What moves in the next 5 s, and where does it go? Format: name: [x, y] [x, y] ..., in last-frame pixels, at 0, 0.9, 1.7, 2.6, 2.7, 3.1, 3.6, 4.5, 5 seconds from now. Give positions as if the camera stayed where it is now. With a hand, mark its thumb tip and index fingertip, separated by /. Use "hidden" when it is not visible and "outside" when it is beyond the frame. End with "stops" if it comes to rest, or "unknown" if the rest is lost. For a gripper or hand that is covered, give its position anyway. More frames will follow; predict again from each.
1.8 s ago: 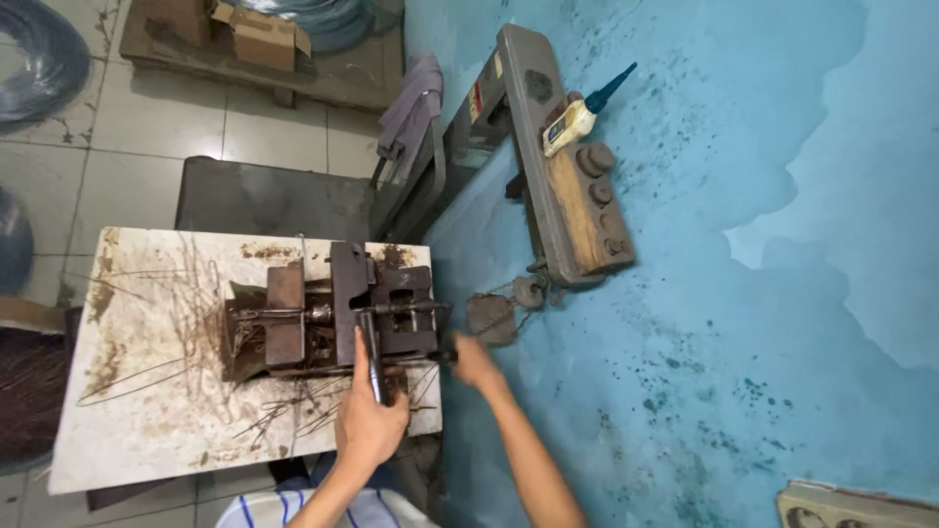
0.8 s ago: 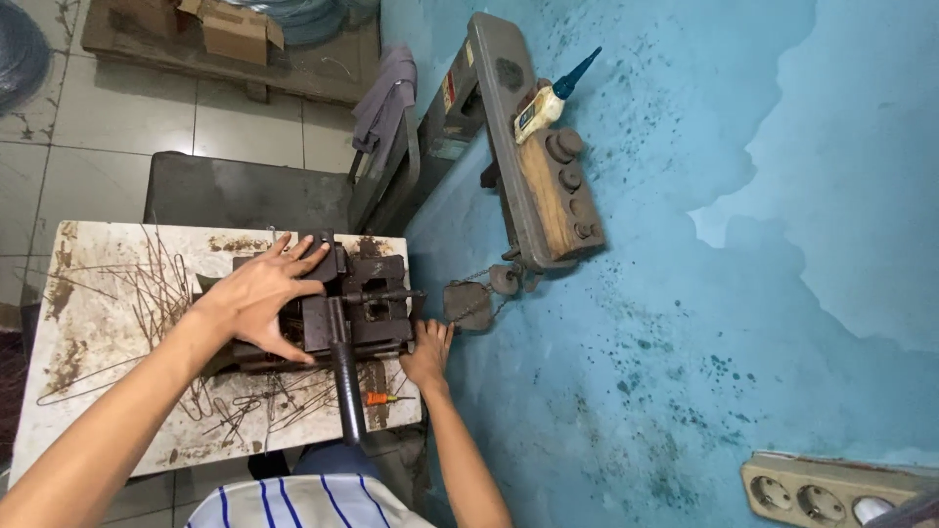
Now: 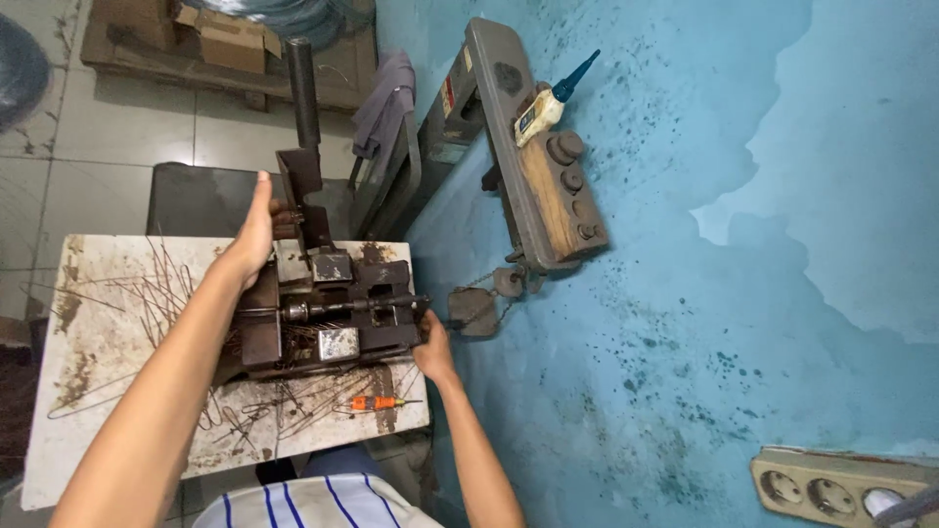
metal hand crank with shaft: [423, 304] [438, 296] stops
thin hairpin-bent wire: hidden hidden [172, 371] [96, 313] [86, 307] [242, 299] [272, 309] stops
left hand: [267, 167]/[274, 187] [306, 331]/[292, 250] [167, 354]/[165, 338] [80, 324]/[70, 293] [63, 313]/[49, 279] [202, 285]/[195, 271] [246, 323]/[259, 304] [263, 351]/[270, 309] [273, 354]/[277, 310]
right hand: [419, 345]/[429, 312] [443, 299]/[433, 289] [439, 298]/[434, 293] [429, 302]/[436, 287] [426, 299]/[438, 278] [290, 325]/[291, 281] [319, 313]/[301, 291] [351, 318]/[293, 297] [304, 317]/[287, 305]

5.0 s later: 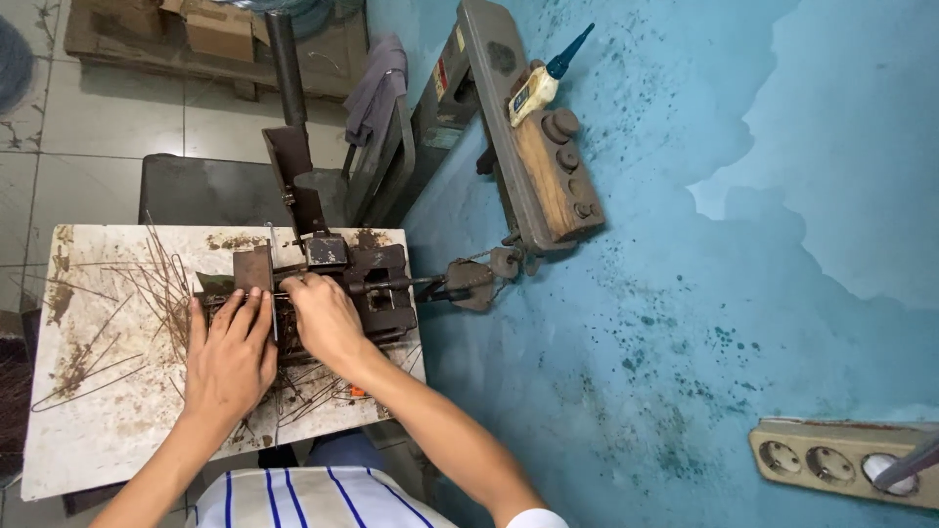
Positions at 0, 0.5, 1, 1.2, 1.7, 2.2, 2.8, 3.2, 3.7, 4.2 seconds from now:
metal hand crank with shaft: [439, 280] [439, 280] [439, 280] [439, 280] [439, 280] [433, 282] [428, 279] [421, 290] stops
left hand: [270, 340]/[273, 296] [292, 347]/[270, 298] [302, 349]/[268, 296] [301, 348]/[262, 301] [293, 354]/[294, 294] [298, 353]/[292, 303] [303, 343]/[265, 290] [305, 345]/[266, 290] [305, 344]/[263, 282] [306, 352]/[260, 289]
right hand: [300, 304]/[283, 292] [253, 330]/[278, 312] [328, 325]/[295, 321] [352, 318]/[332, 313] [433, 275]/[446, 267] [429, 272]/[441, 265] [433, 274]/[426, 267] [412, 272]/[431, 285] [414, 267]/[433, 281] [400, 275]/[431, 290]

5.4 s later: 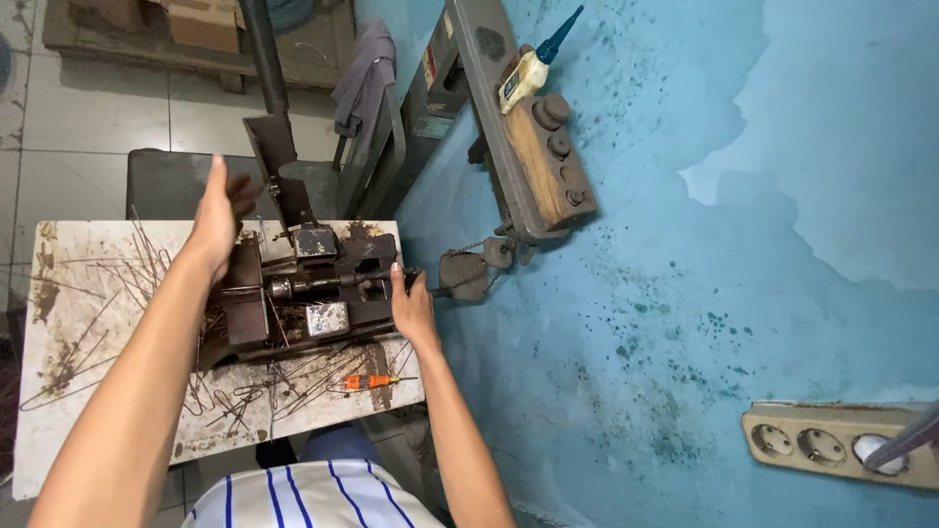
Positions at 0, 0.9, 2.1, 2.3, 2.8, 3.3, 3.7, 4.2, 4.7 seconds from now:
dark metal clamp lever with tube handle: [277, 113] [343, 331] [334, 308] stops
left hand: [204, 156]/[232, 177] [309, 348]/[308, 237] [360, 361]/[308, 304] [361, 360]/[307, 305] [359, 360]/[311, 298] stops
right hand: [398, 265]/[421, 276] [398, 270]/[424, 274] [481, 338]/[445, 293] [475, 243]/[435, 194] [410, 281]/[404, 259] [496, 267]/[486, 255] [416, 288]/[413, 235] [487, 328]/[482, 324] [414, 233]/[420, 177]

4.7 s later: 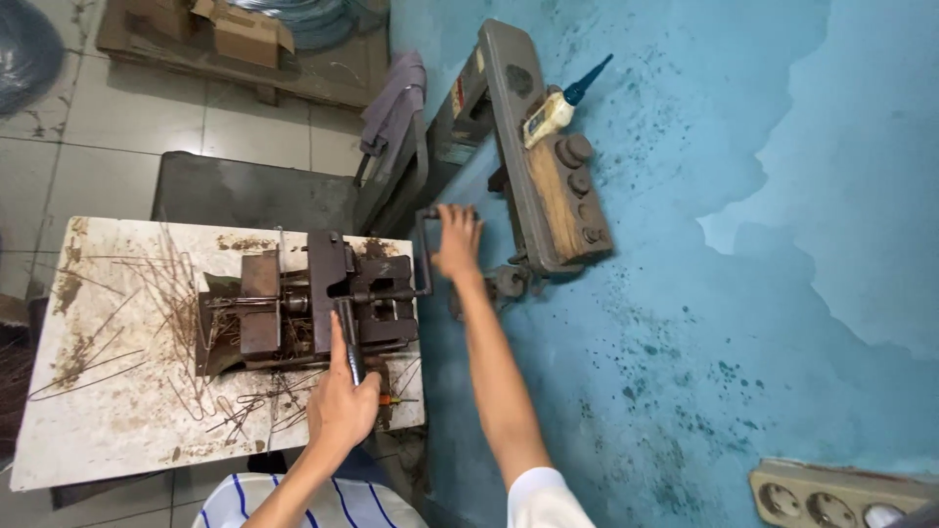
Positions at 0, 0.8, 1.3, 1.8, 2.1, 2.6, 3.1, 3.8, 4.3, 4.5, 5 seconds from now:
dark metal clamp lever with tube handle: [348, 323] [348, 326] [349, 323] [347, 324] [347, 326] [349, 326] [348, 326] [352, 354] [351, 325] [351, 265] [323, 149]
left hand: [371, 375]/[326, 313] [369, 382]/[326, 315] [372, 378]/[327, 315] [373, 381]/[334, 318] [373, 383]/[336, 320] [371, 382]/[336, 319] [369, 382]/[328, 317] [313, 387]/[340, 287] [324, 349]/[331, 287] [331, 273]/[334, 229] [293, 168]/[299, 192]
right hand: [430, 256]/[441, 203] [494, 357]/[475, 342] [454, 214]/[452, 187] [422, 337]/[426, 320] [498, 359]/[490, 349] [479, 233]/[476, 232] [482, 386]/[469, 377] [404, 351]/[416, 325] [404, 352]/[415, 329] [406, 350]/[415, 327] [426, 303]/[429, 284]

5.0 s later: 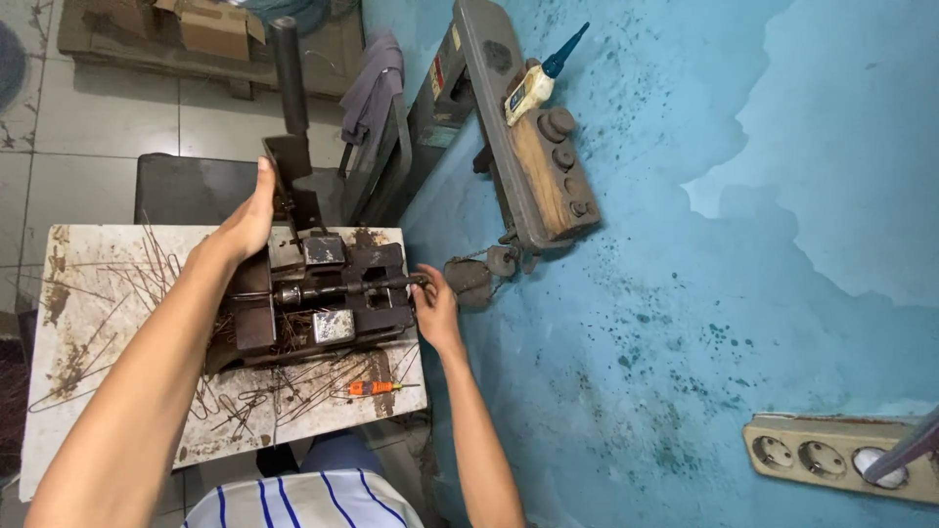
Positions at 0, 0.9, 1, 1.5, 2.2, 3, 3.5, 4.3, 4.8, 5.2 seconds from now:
thin hairpin-bent wire: hidden hidden hidden hidden hidden hidden hidden [172, 375] [83, 357] [262, 291]
left hand: [265, 154]/[277, 180] [276, 258]/[265, 239] [276, 259]/[263, 241] [292, 270]/[263, 243] [296, 301]/[283, 290] [290, 255]/[294, 249] [194, 253]/[190, 227] [178, 337]/[165, 345] [64, 338]/[66, 336] [230, 301]/[233, 288]
right hand: [416, 286]/[418, 267] [420, 284]/[414, 274] [421, 284]/[416, 272] [434, 277]/[426, 269] [434, 285]/[428, 274] [435, 284]/[430, 275] [435, 285]/[432, 278] [424, 289]/[429, 279] [415, 289]/[437, 266] [311, 304]/[305, 261]

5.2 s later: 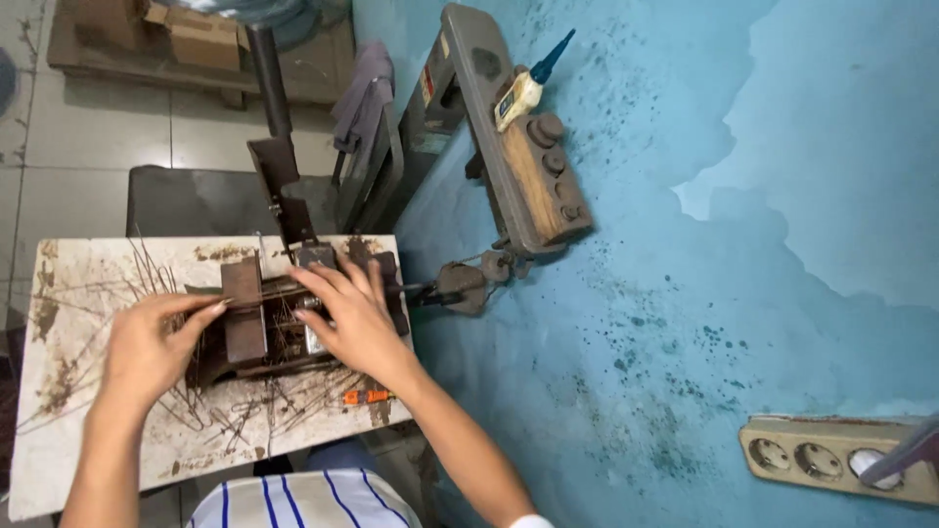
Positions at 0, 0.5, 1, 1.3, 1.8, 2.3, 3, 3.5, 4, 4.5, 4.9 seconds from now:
left hand: [217, 312]/[220, 298] [234, 315]/[232, 297] [229, 327]/[232, 302] [232, 333]/[245, 300] [256, 351]/[255, 300] [254, 359]/[255, 313] [269, 351]/[254, 307] [284, 361]/[254, 306] [282, 374]/[282, 305] stops
right hand: [299, 313]/[292, 270] [321, 307]/[274, 292] [327, 307]/[270, 295] [311, 311]/[280, 302] [299, 327]/[272, 301] [232, 339]/[265, 332] [238, 353]/[263, 351] [377, 312]/[375, 310] [419, 277]/[427, 278] [413, 270]/[432, 276] [405, 273]/[433, 280]

